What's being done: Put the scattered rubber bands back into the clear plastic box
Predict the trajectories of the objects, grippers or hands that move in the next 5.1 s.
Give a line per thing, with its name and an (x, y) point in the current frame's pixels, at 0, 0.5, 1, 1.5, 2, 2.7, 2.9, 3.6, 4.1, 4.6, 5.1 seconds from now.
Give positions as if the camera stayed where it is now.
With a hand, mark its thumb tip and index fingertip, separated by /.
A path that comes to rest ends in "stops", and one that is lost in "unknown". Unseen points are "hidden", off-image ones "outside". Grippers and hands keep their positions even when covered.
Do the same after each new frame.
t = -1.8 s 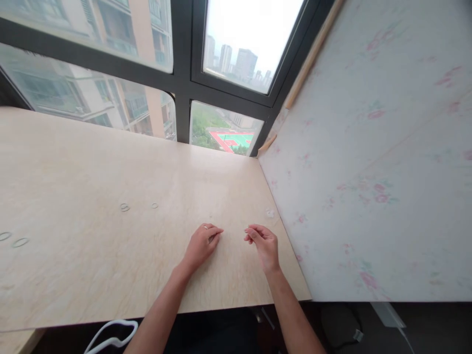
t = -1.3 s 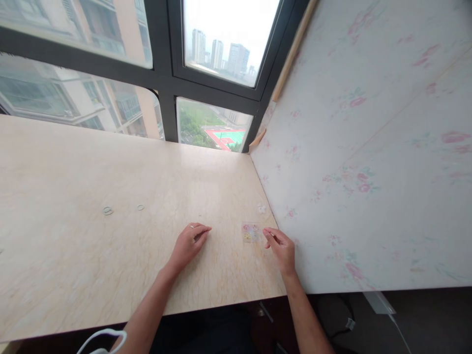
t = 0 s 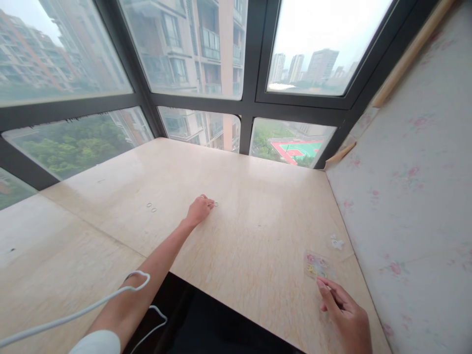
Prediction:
pale rubber band: (216, 205) (217, 205) (258, 226) (322, 255) hidden hidden hidden hidden hidden hidden hidden
dark rubber band: (199, 202) (199, 202) (199, 202) (199, 202) (199, 202) (199, 202) (199, 202) (199, 202) (200, 204) (224, 205) (306, 255)
left hand: (212, 204)/(215, 204) (214, 205)/(217, 208) (256, 215)/(255, 221) (313, 252)/(321, 258) (330, 265)/(335, 270) (263, 238)/(267, 239) (247, 230)/(250, 231) (243, 234)/(244, 237) (245, 235)/(245, 238) (245, 232)/(249, 235) (247, 231)/(250, 232)
right hand: (319, 285)/(318, 282) (320, 285)/(318, 282) (320, 282)/(316, 280) (321, 281)/(315, 278) (322, 283)/(315, 278) (320, 284)/(317, 281) (304, 281)/(301, 277) (202, 204)/(198, 201) (203, 204)/(201, 206) (225, 203)/(224, 204) (314, 259)/(314, 256)

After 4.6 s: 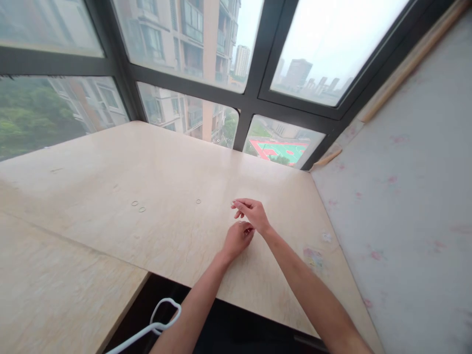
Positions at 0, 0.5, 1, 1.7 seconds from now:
dark rubber band: (233, 205) (314, 250) hidden hidden
right hand: (236, 202)/(231, 203) (322, 254)/(319, 251) (343, 267)/(334, 260) (346, 280)/(338, 280)

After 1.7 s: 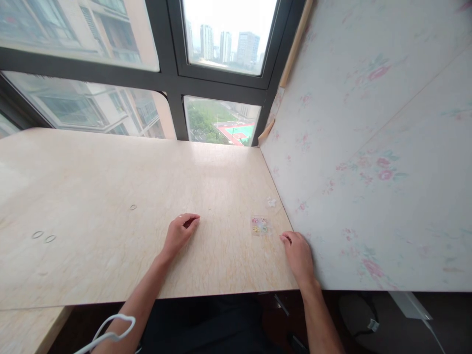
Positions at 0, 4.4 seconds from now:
dark rubber band: (133, 207) (155, 203)
left hand: (197, 219)/(199, 219) (148, 201)/(149, 203)

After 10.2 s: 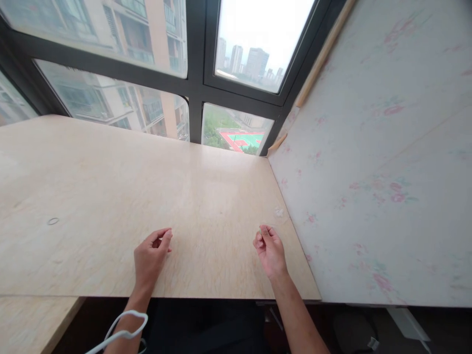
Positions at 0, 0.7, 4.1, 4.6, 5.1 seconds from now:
green rubber band: (53, 221) (53, 221) (52, 226) (93, 213) (169, 201)
left hand: (173, 232)/(170, 231) (174, 234)/(171, 232) (48, 230)/(53, 225) (97, 207)/(93, 209) (167, 201)/(168, 199)
right hand: (261, 227)/(263, 230) (285, 234)/(283, 233) unknown

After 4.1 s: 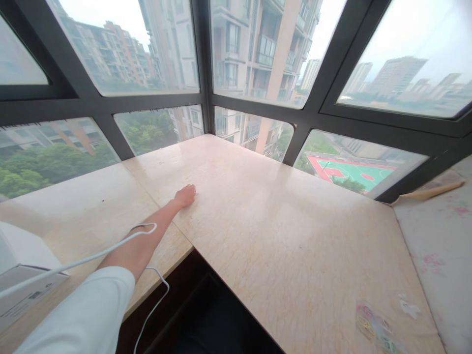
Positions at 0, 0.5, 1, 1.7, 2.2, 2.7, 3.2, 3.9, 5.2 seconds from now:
clear plastic lid with white flower: (409, 309) (409, 309) (409, 309) (409, 309) (409, 309) (409, 309) (409, 309) (409, 309) (403, 299)
green rubber band: (195, 194) (215, 195) (267, 210) (297, 226) (345, 262) (442, 329) outside (453, 353) hidden
left hand: (194, 195)/(196, 193) (217, 192)/(215, 193) (263, 209)/(261, 207) (285, 226)/(283, 221) (323, 259)/(318, 251) (392, 319)/(378, 301) (401, 333)/(413, 339) (388, 326)/(404, 332) (310, 268)/(314, 270)

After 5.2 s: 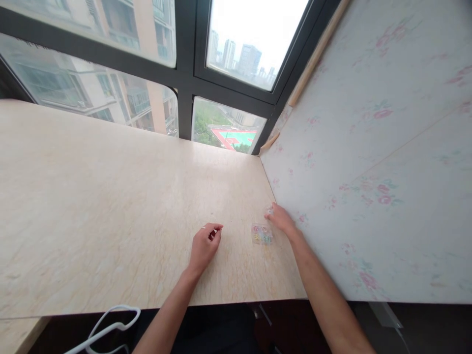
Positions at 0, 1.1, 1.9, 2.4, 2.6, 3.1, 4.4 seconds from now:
clear plastic lid with white flower: (269, 211) (267, 228) (262, 228) stops
left hand: (220, 230)/(223, 229) (220, 231)/(223, 230) (220, 231)/(223, 230) (221, 231)/(224, 231) (222, 231)/(225, 231) (262, 239)/(266, 224) (241, 246)/(242, 227)
right hand: (266, 216)/(268, 208) (266, 237)/(262, 214) (263, 240)/(255, 219) (263, 240)/(252, 231) (263, 239)/(251, 232) (262, 238)/(256, 223) (258, 248)/(253, 234)

